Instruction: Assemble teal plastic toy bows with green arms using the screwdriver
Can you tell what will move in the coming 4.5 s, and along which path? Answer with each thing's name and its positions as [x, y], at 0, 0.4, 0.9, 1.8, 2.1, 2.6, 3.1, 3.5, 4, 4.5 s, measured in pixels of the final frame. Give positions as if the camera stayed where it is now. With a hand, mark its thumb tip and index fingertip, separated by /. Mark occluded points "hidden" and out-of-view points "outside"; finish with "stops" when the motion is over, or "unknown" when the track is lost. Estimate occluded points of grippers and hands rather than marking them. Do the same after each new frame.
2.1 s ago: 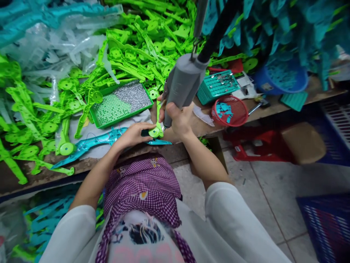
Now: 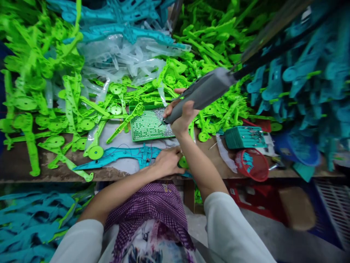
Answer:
grey electric screwdriver: [201, 94] [292, 129] [279, 135] [271, 120] [257, 97] [294, 135] [277, 133] [274, 131] [254, 129] [247, 129]
right hand: [191, 100]/[174, 95] [254, 136]/[230, 126] [242, 137]/[222, 130] [236, 129]/[213, 113] [232, 109]/[203, 104] [259, 145]/[227, 133] [243, 137]/[221, 130] [242, 138]/[222, 130] [231, 138]/[210, 138] [227, 133]/[211, 131]

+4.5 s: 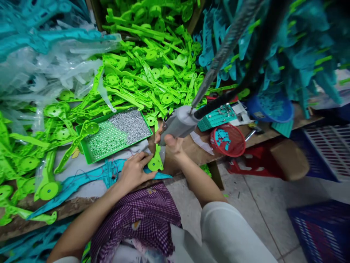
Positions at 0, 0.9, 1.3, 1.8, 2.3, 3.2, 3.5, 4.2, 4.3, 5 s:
grey electric screwdriver: [179, 124] [182, 223] [165, 227] [172, 206] [109, 100] hidden hidden hidden hidden hidden
teal toy bow with green arms: [108, 172] [107, 173] [106, 173] [107, 173] [105, 175] [101, 202] [92, 211] [81, 172] [78, 169] [82, 202]
left hand: [156, 170]/[154, 155] [156, 172]/[153, 160] [156, 173]/[154, 159] [156, 173]/[152, 159] [155, 171]/[152, 159] [152, 194]/[157, 182] [143, 179]/[147, 167] [104, 158]/[99, 150] [98, 154]/[93, 146] [134, 183]/[136, 171]
right hand: [165, 133]/[159, 130] [188, 177]/[169, 154] [177, 180]/[164, 159] [172, 175]/[161, 157] [142, 147]/[147, 111] [168, 156]/[164, 145] [165, 148]/[160, 136] [166, 164]/[160, 151] [167, 164]/[161, 150] [166, 151]/[160, 143]

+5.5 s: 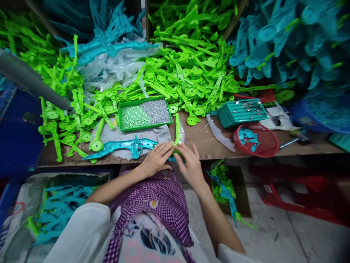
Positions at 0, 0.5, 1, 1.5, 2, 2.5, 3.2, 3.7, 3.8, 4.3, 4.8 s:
left hand: [170, 167]/[174, 152] [118, 145]/[119, 140] [123, 142]/[127, 140] [115, 169]/[114, 162] [132, 143]/[142, 142] [136, 146]/[138, 148] [132, 146]/[138, 147] [135, 147]/[138, 147] [136, 146]/[138, 147] [137, 138]/[137, 139] [140, 136]/[141, 139]
right hand: [178, 154]/[175, 148] [174, 155]/[173, 147] [138, 149]/[141, 147] [142, 144]/[145, 144] [142, 156]/[135, 156] [141, 163]/[133, 163] [135, 135]/[133, 138] [132, 136]/[129, 142] [130, 136]/[127, 141] [135, 146]/[135, 142] [134, 146]/[135, 146]

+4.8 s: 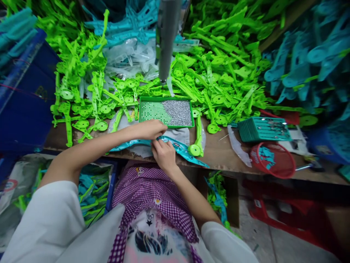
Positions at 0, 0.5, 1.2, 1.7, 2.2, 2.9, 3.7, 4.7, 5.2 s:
left hand: [161, 134]/[161, 137] [157, 133]/[159, 134] [134, 139]/[136, 136] [137, 140]/[137, 141] [138, 140]/[137, 141] [156, 138]/[158, 131] [161, 147]/[161, 148] [160, 138]/[160, 139] [161, 144]/[161, 143]
right hand: [153, 144]/[152, 144] [154, 143]/[154, 143] [162, 142]/[158, 140] [167, 139]/[162, 139] [167, 138]/[162, 138] [168, 138]/[163, 140] [162, 132]/[155, 133] [166, 141]/[163, 137] [167, 138]/[163, 138]

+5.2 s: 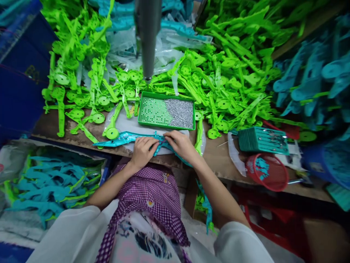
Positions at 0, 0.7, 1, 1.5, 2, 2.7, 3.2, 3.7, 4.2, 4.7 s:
left hand: [159, 143]/[159, 142] [158, 143]/[158, 142] [158, 144]/[158, 143] [159, 145]/[158, 144] [159, 146]/[159, 146] [158, 145]/[163, 140] [158, 148]/[164, 142] [158, 149]/[166, 145] [158, 147]/[165, 142] [162, 149]/[166, 141]
right hand: [166, 138]/[162, 137] [165, 139]/[161, 137] [167, 141]/[160, 137] [169, 144]/[164, 143] [165, 139]/[161, 137] [163, 136]/[163, 137] [164, 137]/[163, 138] [165, 136]/[164, 139] [166, 141]/[163, 138] [173, 134]/[168, 134]

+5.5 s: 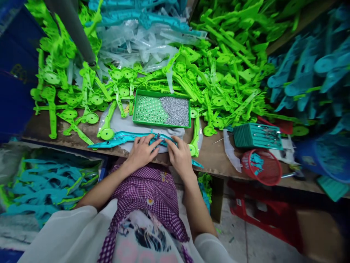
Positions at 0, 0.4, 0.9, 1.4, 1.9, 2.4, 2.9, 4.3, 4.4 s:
right hand: [169, 147]/[164, 139] [168, 147]/[165, 140] [166, 147]/[164, 140] [176, 151]/[174, 145] [171, 145]/[169, 145] [169, 149]/[168, 144] [170, 149]/[169, 145] [169, 146]/[170, 140] [169, 145]/[170, 140]

